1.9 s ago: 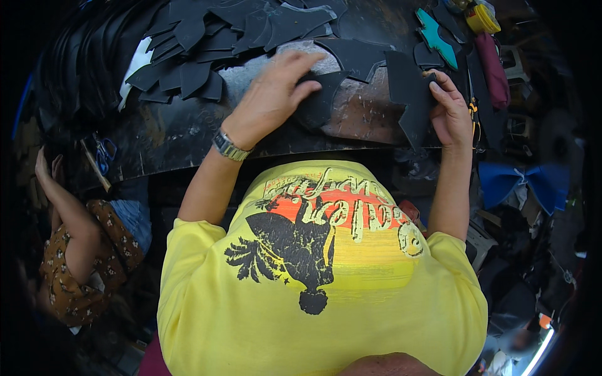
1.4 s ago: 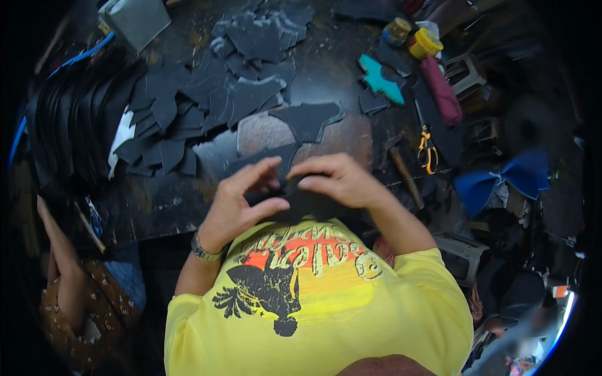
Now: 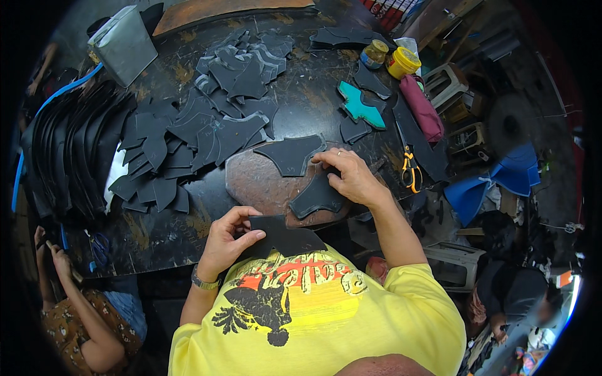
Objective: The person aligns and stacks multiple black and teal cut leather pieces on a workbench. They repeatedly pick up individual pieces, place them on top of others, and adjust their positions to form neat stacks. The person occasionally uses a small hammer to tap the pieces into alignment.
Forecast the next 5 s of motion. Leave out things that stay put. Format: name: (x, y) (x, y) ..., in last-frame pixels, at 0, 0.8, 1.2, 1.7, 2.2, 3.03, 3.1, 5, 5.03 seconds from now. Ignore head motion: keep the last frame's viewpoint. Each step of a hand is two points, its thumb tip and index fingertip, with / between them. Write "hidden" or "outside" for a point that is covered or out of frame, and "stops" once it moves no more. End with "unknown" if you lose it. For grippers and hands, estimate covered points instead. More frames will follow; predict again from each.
black notched leather piece: (280, 238) (267, 213) (288, 236) (288, 226) (293, 229) (295, 229) (295, 228) (304, 228) (304, 228)
left hand: (262, 233)/(258, 214) (247, 217)/(237, 201) (267, 232)/(265, 215) (266, 227)/(270, 210) (272, 231)/(272, 215) (283, 224)/(286, 206) (284, 223)/(286, 205) (277, 239)/(293, 210) (277, 239)/(295, 210)
right hand: (333, 176)/(316, 160) (321, 167)/(317, 152) (321, 186)/(316, 172) (311, 223)/(323, 216) (311, 227)/(322, 220) (322, 218)/(329, 215) (321, 218)/(329, 214) (324, 226)/(334, 223) (322, 224)/(334, 223)

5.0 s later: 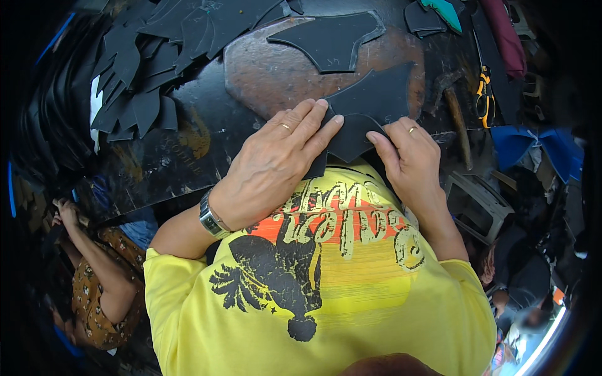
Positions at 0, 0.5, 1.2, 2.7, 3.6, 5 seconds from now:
black notched leather piece: (342, 140) (346, 139) (327, 139) (330, 137) (327, 127) (391, 83)
black curved leather piece: (374, 95) (379, 87) (374, 59) (391, 85) (379, 132) (436, 87)
black curved leather piece with pale edge: (330, 39) (330, 39) (330, 39) (330, 39) (330, 39) (347, 49)
left hand: (303, 153)/(331, 113) (339, 123)/(345, 98) (352, 107)/(376, 77) (327, 116)/(334, 56) (337, 85)/(350, 53) (366, 81)/(343, 76)
right hand: (369, 138)/(385, 140) (369, 116)/(387, 124) (371, 120)/(376, 117) (390, 113)/(393, 83) (374, 133)/(379, 98) (399, 46)/(405, 47)

